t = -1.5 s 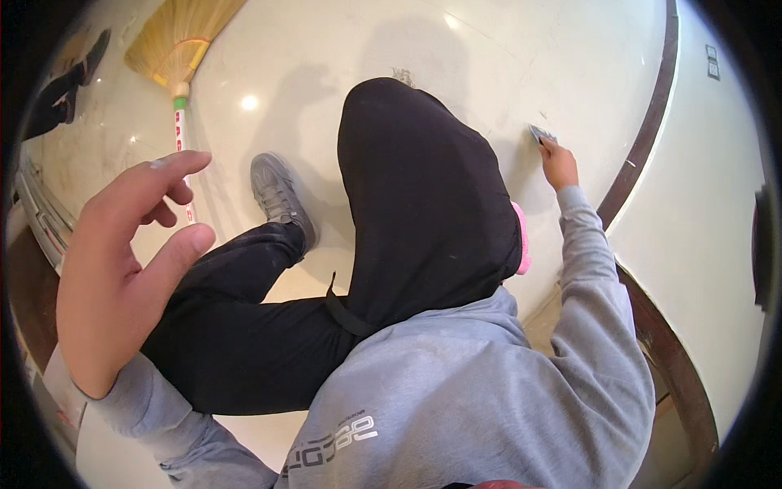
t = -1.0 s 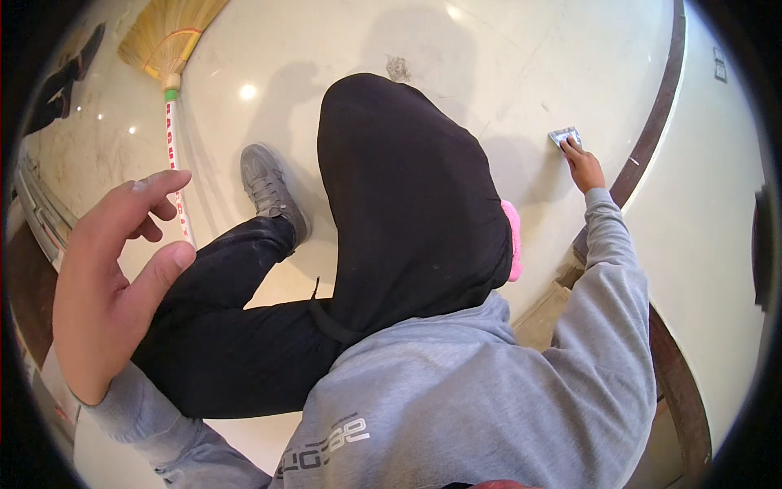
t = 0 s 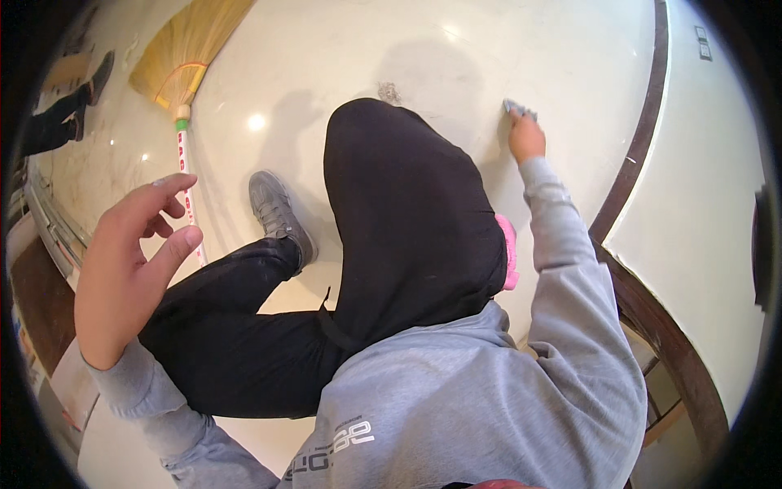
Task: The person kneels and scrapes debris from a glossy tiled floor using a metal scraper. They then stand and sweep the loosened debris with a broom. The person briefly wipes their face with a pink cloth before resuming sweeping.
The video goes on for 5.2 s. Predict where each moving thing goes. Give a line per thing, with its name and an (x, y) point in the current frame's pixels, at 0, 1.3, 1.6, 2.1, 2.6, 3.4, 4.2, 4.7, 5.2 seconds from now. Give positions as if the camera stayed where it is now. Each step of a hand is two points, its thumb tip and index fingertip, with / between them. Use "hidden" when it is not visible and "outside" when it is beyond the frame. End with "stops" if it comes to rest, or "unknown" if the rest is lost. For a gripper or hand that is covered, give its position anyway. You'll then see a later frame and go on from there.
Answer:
metal scraper: (519, 112) (514, 108) (503, 134) (502, 144) (501, 122) (499, 141) (510, 143) (511, 143) (508, 133)
left hand: (190, 238)/(186, 183) (173, 260)/(170, 197) (168, 260)/(164, 198) (192, 253)/(191, 185) (192, 246)/(193, 183) (195, 232)/(196, 173) (195, 228)/(196, 173) (204, 206)/(204, 160) (197, 214)/(199, 160)
right hand: (515, 121)/(513, 115) (511, 115)/(513, 115) (504, 149)/(503, 136) (498, 152)/(499, 138) (496, 139)/(498, 130) (496, 154)/(496, 142) (506, 151)/(506, 141) (506, 148)/(507, 144) (507, 145)/(508, 146)

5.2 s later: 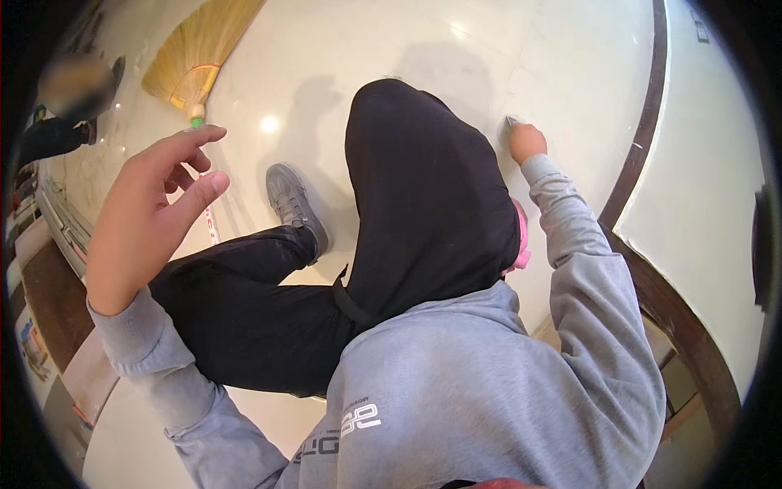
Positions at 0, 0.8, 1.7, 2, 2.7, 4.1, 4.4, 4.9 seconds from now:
metal scraper: (514, 123) (511, 125) (508, 122) (507, 124) (525, 159) (549, 192) (546, 192) (491, 123)
left hand: (212, 184)/(216, 137) (207, 186)/(209, 141) (199, 189)/(205, 142) (203, 191)/(206, 147) (190, 198)/(198, 150) (213, 150)/(224, 116) (208, 159)/(221, 121) (194, 197)/(202, 151)
right hand: (514, 135)/(515, 136) (516, 131)/(517, 131) (502, 129)/(504, 119) (503, 131)/(506, 121) (524, 169)/(522, 160) (542, 198)/(545, 189) (543, 198)/(545, 190) (487, 138)/(486, 129)

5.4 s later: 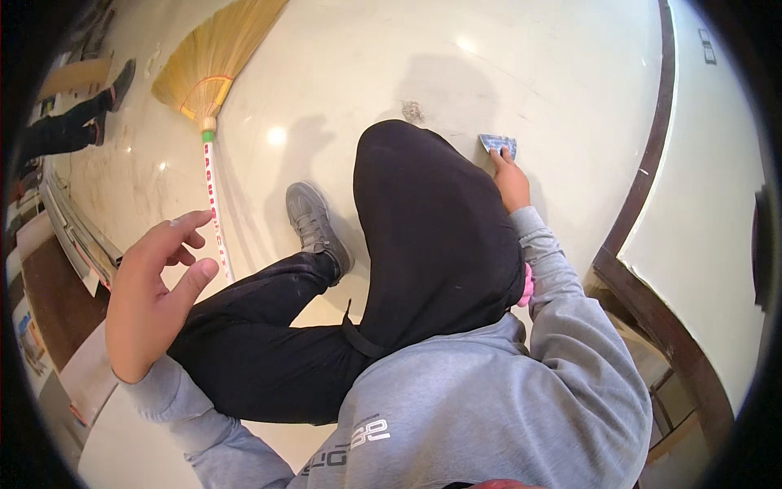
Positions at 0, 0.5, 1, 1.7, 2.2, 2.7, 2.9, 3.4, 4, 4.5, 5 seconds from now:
metal scraper: (499, 147) (488, 117) (477, 108) (454, 88) (450, 91) (463, 122) (455, 121) (452, 130) (447, 120) (441, 105) (436, 97)
left hand: (207, 269)/(206, 216) (212, 286)/(210, 222) (222, 307)/(210, 240) (257, 226)/(255, 174) (434, 111)/(448, 131) (459, 126)/(471, 132) (450, 125)/(468, 132) (444, 127)/(461, 141) (439, 116)/(448, 132) (435, 106)/(446, 123) (430, 93)/(437, 109)
right hand: (500, 169)/(496, 150) (492, 125)/(490, 121) (475, 124)/(470, 116) (457, 93)/(453, 89) (460, 106)/(453, 98) (468, 138)/(461, 127) (465, 144)/(455, 127) (462, 151)/(463, 138) (457, 138)/(456, 129) (454, 126)/(451, 118) (443, 111)/(445, 109)

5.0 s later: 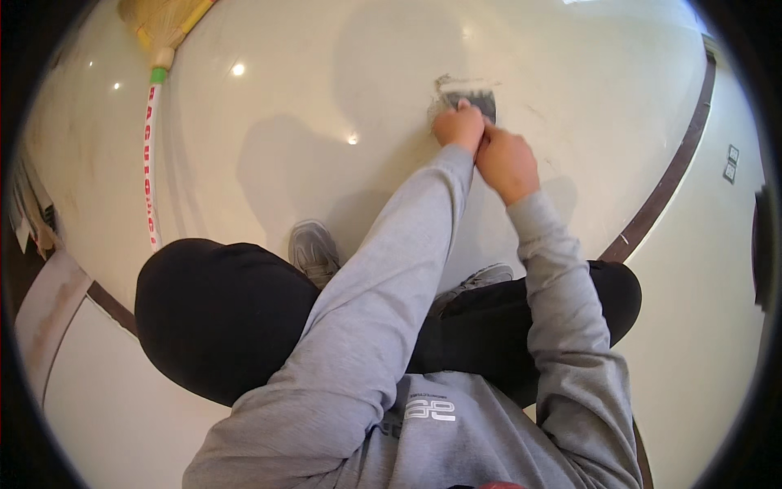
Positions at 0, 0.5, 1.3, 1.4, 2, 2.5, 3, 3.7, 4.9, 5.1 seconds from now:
metal scraper: (472, 105) (463, 82) (461, 32) (462, 34) (424, 22) (424, 20) (426, 92) (401, 108) (404, 109) (405, 123)
left hand: (463, 95)/(460, 114) (459, 75)/(456, 94) (455, 34)/(459, 51) (455, 34)/(456, 50) (425, 27)/(425, 44) (421, 22)/(420, 33) (420, 87)/(428, 104) (384, 100)/(397, 118) (394, 112)/(407, 131) (393, 119)/(403, 138)
right hand: (482, 131)/(480, 125) (477, 108)/(478, 107) (472, 61)/(473, 61) (468, 57)/(469, 57) (439, 51)/(445, 55) (427, 40)/(438, 47) (436, 123)/(436, 115) (411, 134)/(410, 124) (424, 154)/(421, 136) (420, 157)/(423, 146)

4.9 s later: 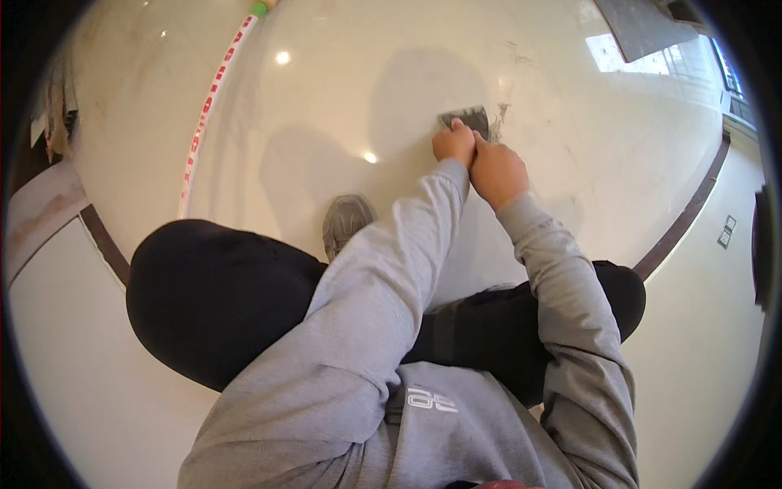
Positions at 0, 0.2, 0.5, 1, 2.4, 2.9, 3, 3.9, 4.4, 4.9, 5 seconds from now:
metal scraper: (467, 122) (466, 134) (462, 130) (440, 74) (436, 86) (429, 74) (425, 77) (417, 82) (419, 76) (414, 71) (425, 77)
left hand: (456, 124)/(458, 145) (453, 129)/(454, 149) (445, 122)/(446, 142) (426, 74)/(435, 94) (427, 77)/(430, 95) (417, 72)/(419, 92) (411, 75)/(416, 93) (420, 80)/(422, 92) stops
right hand: (481, 161)/(479, 147) (478, 161)/(479, 155) (470, 152)/(471, 148) (446, 100)/(448, 100) (439, 98)/(445, 100) (430, 94)/(436, 98) (423, 96)/(430, 100) (425, 101)/(431, 105) (419, 97)/(429, 99) stops

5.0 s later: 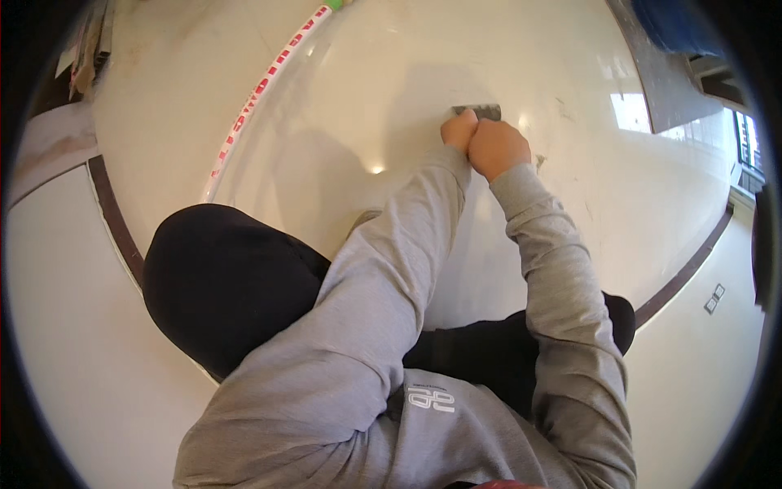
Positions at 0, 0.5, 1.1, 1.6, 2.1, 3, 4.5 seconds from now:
metal scraper: (478, 114) (475, 116) (481, 126) (495, 109) (480, 109) (563, 119) (599, 406)
left hand: (464, 112)/(466, 125) (459, 108)/(466, 116) (472, 114)/(467, 131) (489, 106)/(479, 120) (466, 110)/(467, 128) (496, 80)/(486, 80) (80, 338)/(85, 327)
right hand: (479, 135)/(482, 137) (475, 140)/(479, 142) (483, 144)/(485, 142) (493, 128)/(497, 122) (484, 135)/(483, 124) (552, 138)/(559, 133) (582, 435)/(582, 429)

